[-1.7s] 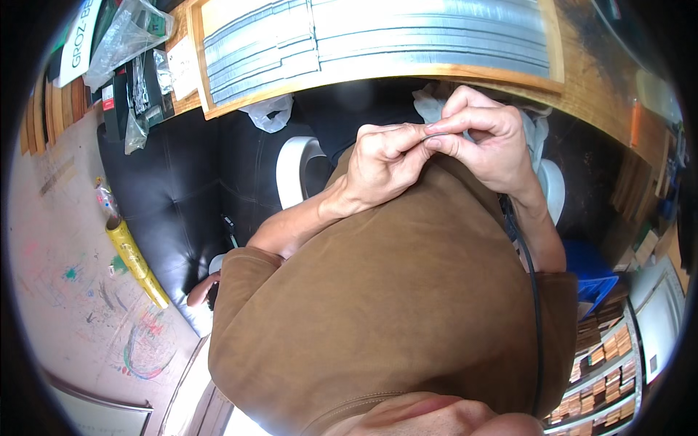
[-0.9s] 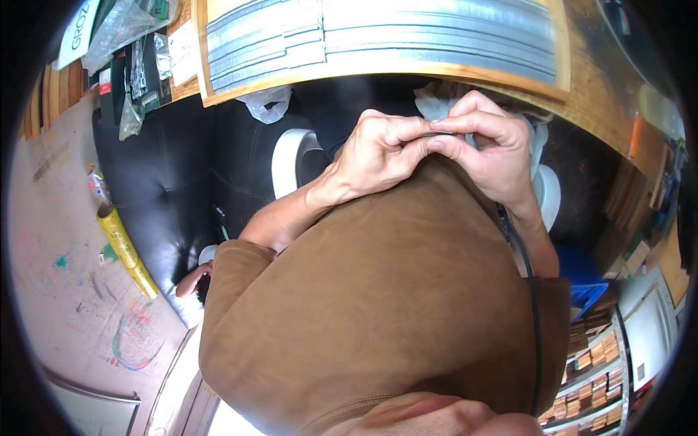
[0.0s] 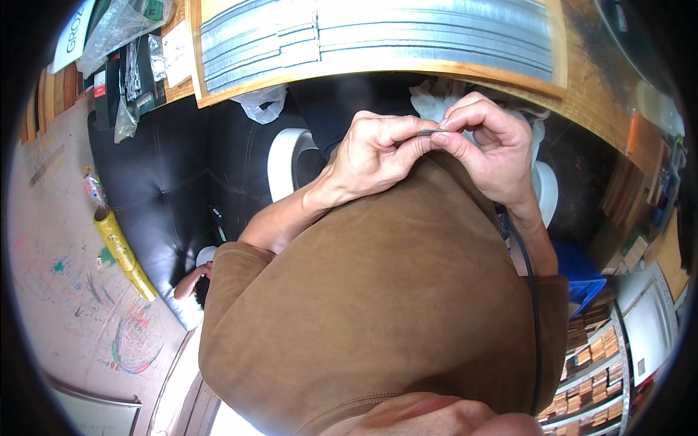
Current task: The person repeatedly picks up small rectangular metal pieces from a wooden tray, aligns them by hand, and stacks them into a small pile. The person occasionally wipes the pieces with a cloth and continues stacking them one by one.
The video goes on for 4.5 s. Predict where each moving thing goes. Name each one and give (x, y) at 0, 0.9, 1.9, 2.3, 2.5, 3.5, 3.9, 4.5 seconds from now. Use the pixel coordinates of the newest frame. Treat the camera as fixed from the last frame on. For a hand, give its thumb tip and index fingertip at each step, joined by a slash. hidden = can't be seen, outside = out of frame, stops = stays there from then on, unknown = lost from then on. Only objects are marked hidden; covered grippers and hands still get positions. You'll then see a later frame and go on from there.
stack of thin grey metal pieces: (429, 132) (428, 130) (455, 123) outside outside (438, 118) (425, 124) (430, 118)
left hand: (433, 143)/(442, 129) (439, 143)/(445, 129) (465, 136)/(476, 120) outside outside (451, 120)/(454, 118) (428, 135)/(435, 127) (439, 138)/(440, 132)
right hand: (437, 139)/(442, 130) (440, 134)/(445, 125) (471, 130)/(476, 118) outside outside (442, 102)/(435, 95) (419, 130)/(422, 118) (426, 123)/(426, 110)

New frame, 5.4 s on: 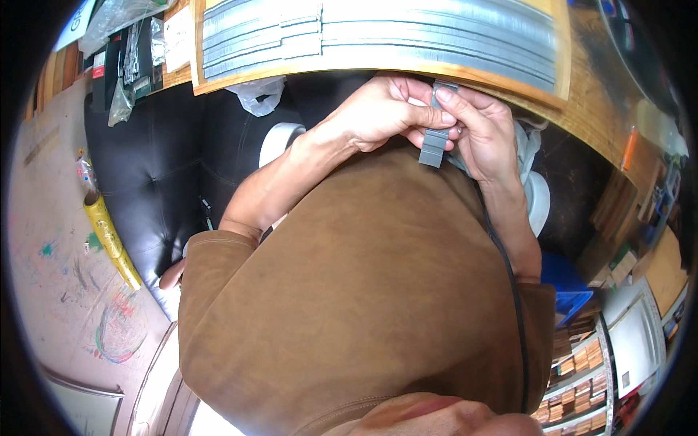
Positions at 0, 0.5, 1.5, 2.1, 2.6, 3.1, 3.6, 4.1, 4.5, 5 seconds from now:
stack of thin grey metal pieces: (436, 131) (424, 122) (427, 131) (424, 132) (423, 131) (429, 129) (432, 115) (435, 142) (431, 141) (418, 123)
narrow stack of grey metal pieces: hidden hidden hidden hidden hidden hidden (605, 121) (447, 152) (436, 172) (433, 125)
left hand: (451, 117)/(456, 119) (429, 137)/(434, 129) (432, 144)/(436, 132) (434, 144)/(440, 130) (437, 144)/(443, 130) (444, 144)/(449, 131) (444, 133)/(448, 125) (455, 168)/(453, 167) (457, 157)/(459, 159) (427, 99)/(446, 105)
right hand: (446, 91)/(435, 93) (421, 129)/(422, 115) (426, 139)/(427, 122) (429, 138)/(430, 128) (432, 134)/(436, 127) (444, 127)/(447, 124) (623, 105)/(624, 100) (464, 110)/(459, 104) (434, 113)/(434, 102) (432, 171)/(435, 155)

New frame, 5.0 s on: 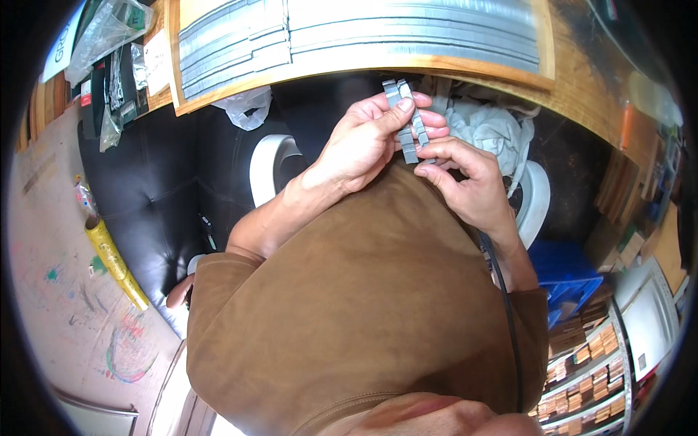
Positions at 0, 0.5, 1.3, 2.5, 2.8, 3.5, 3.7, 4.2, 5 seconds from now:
stack of thin grey metal pieces: (401, 122) (408, 118) (423, 116) outside (436, 152) (412, 119) (412, 120) (416, 127) (411, 129)
left hand: (407, 96)/(428, 100) (401, 92)/(432, 98) (434, 110)/(440, 107) outside (444, 166)/(445, 154) (425, 117)/(431, 118) (407, 135)/(412, 126) (418, 136)/(424, 127) (416, 138)/(422, 131)
right hand: (421, 170)/(422, 153) (414, 176)/(411, 158) (410, 168)/(413, 155) outside (438, 138)/(430, 113) (418, 103)/(411, 96) (406, 124)/(402, 113) (411, 133)/(409, 114) (407, 135)/(407, 122)

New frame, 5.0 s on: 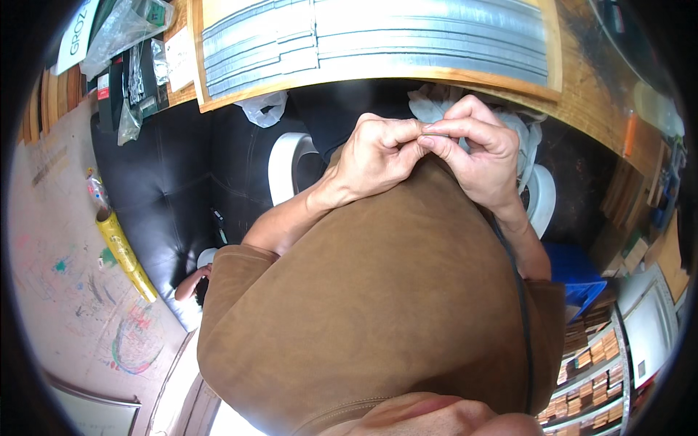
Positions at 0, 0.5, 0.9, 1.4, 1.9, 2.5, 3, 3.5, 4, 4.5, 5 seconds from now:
stack of thin grey metal pieces: (428, 134) (425, 135) (426, 137) (426, 139) (431, 136) (443, 124) outside (467, 92) (437, 130) (426, 131) (426, 132)
left hand: (432, 142)/(438, 136) (434, 144)/(440, 132) (431, 148)/(436, 135) (432, 150)/(439, 137) (438, 147)/(445, 135) (455, 135)/(464, 122) outside (495, 122)/(494, 99) (450, 115)/(458, 119) (428, 135)/(432, 129) (427, 142)/(433, 127)
right hand: (424, 139)/(425, 127) (430, 141)/(435, 131) (430, 143)/(436, 134) (435, 144)/(440, 139) (443, 136)/(448, 133) (503, 117)/(505, 117) outside (482, 76)/(479, 49) (446, 96)/(434, 96) (420, 130)/(418, 122) (427, 136)/(425, 124)

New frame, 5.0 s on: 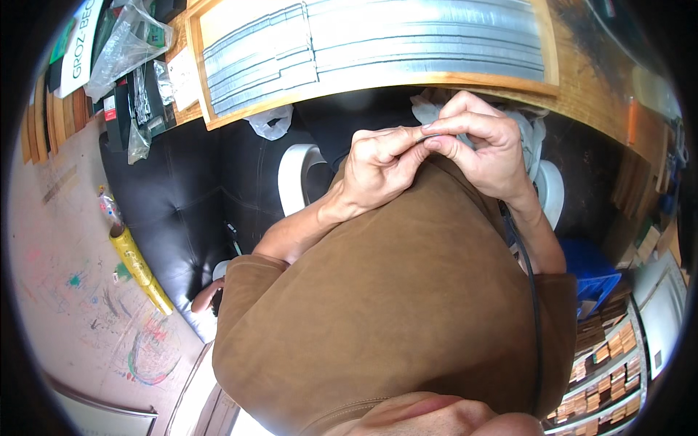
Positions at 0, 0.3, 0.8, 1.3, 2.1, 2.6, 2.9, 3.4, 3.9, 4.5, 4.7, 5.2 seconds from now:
stack of thin grey metal pieces: (428, 137) (428, 138) (429, 138) (425, 139) (424, 139) (430, 134) (438, 135) outside (456, 78) (433, 130) (432, 119) (421, 136)
left hand: (430, 146)/(435, 131) (432, 146)/(437, 132) (433, 145)/(438, 128) (434, 146)/(441, 129) (435, 145)/(440, 129) (441, 143)/(448, 133) (448, 143)/(455, 130) outside (470, 84)/(472, 51) (445, 117)/(449, 122) (433, 132)/(432, 131) (428, 146)/(430, 137)
right hand: (429, 141)/(425, 129) (430, 141)/(425, 133) (433, 143)/(429, 124) (435, 142)/(439, 133) (437, 138)/(443, 130) (600, 76)/(599, 72) (462, 130)/(466, 126) outside (467, 51)/(462, 35) (438, 100)/(427, 97) (424, 125)/(421, 108) (415, 146)/(412, 127)

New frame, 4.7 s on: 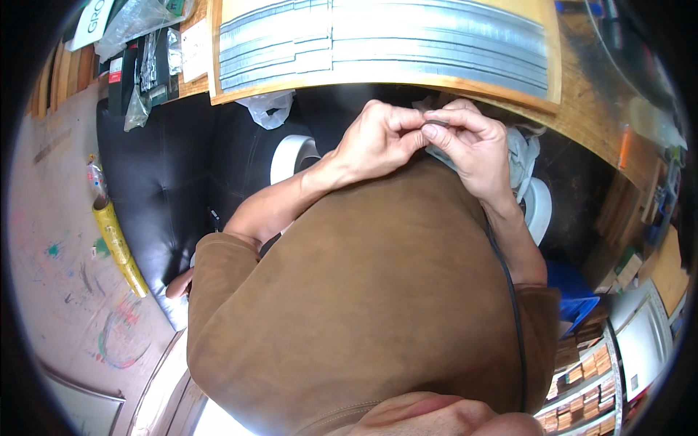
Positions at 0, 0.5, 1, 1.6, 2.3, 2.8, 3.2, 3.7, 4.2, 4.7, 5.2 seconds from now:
stack of thin grey metal pieces: (435, 123) (423, 138) stops
left hand: (434, 137)/(433, 135) (428, 149)/(430, 141) (427, 148)/(428, 146) (426, 151)/(428, 148) (429, 151)/(429, 147) (422, 148)/(428, 141) (426, 150)/(432, 137) (427, 147)/(432, 133) stops
right hand: (427, 127)/(426, 111) (417, 146)/(417, 127) (417, 146)/(419, 133) (422, 149)/(424, 133) (420, 147)/(422, 134) (418, 148)/(417, 134) (419, 145)/(417, 128) (422, 143)/(425, 135) (428, 142)/(432, 135) (428, 138)/(431, 134) (585, 123)/(587, 118)

